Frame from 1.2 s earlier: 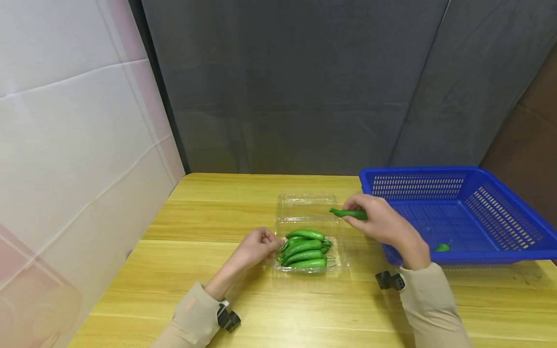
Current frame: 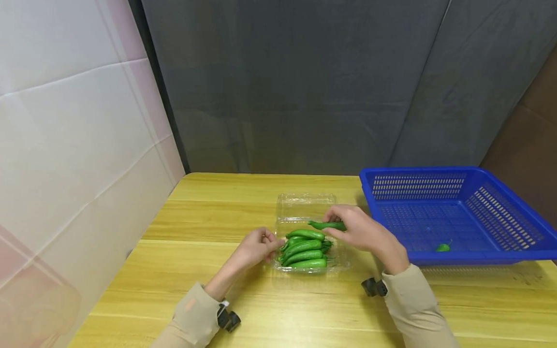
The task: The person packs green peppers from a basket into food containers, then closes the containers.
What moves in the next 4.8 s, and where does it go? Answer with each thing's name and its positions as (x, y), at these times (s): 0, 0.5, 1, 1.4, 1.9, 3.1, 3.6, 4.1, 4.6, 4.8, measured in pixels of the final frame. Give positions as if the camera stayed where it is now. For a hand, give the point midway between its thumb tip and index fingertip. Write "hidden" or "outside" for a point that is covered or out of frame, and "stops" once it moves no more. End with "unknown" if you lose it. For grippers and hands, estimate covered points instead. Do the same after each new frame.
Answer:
green pepper: (328, 225) (320, 231) (315, 237) (311, 240) (307, 243) (301, 254) (301, 257) (303, 256) (309, 255) (309, 255)
right hand: (312, 227) (306, 232) (300, 239) (297, 241) (293, 246) (292, 259) (292, 260) (294, 254) (302, 242) (306, 238)

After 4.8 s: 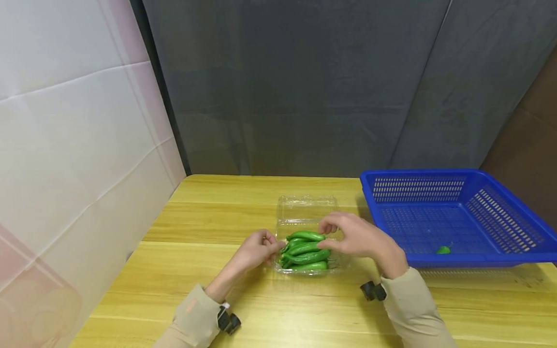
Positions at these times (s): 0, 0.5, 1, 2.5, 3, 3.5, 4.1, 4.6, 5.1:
right hand: (307, 240) (318, 231) (331, 225) (356, 217) (366, 216) (380, 215) (393, 216) (398, 219) (400, 222)

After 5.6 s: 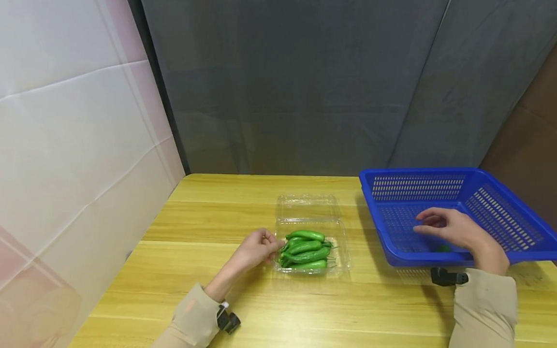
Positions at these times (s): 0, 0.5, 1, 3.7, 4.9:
green pepper: (443, 249) (443, 249) (443, 249) (420, 236) (413, 218)
right hand: (401, 224) (403, 231) (407, 238) (410, 237) (398, 221)

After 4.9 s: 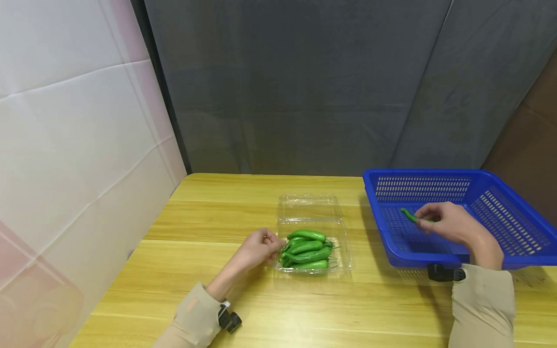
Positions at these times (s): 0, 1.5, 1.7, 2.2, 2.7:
green pepper: (416, 219) (392, 213) (390, 213) (388, 211) hidden
right hand: (401, 222) (374, 216) (371, 216) (368, 214) unknown

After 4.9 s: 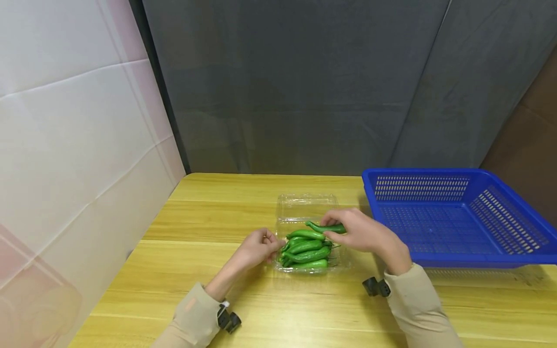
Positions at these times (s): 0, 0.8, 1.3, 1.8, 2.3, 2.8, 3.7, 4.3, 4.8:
green pepper: (326, 228) (315, 238) (312, 241) (307, 247) (304, 250) (303, 252) (306, 253) stops
right hand: (311, 230) (302, 241) (299, 244) (295, 249) (292, 251) (292, 253) (295, 250) (312, 232) (323, 225)

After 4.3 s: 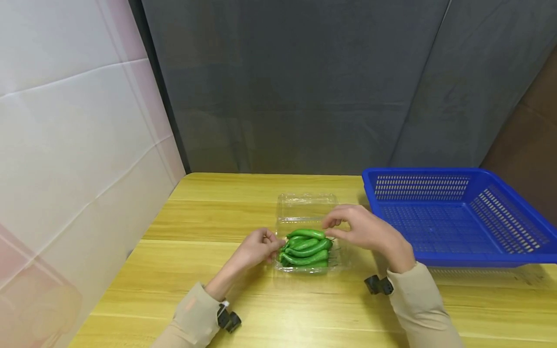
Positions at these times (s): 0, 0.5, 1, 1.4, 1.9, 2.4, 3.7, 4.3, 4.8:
right hand: (312, 231) (323, 225) (334, 219) (343, 216) (354, 214) (362, 212) (373, 219) (380, 222) (385, 226)

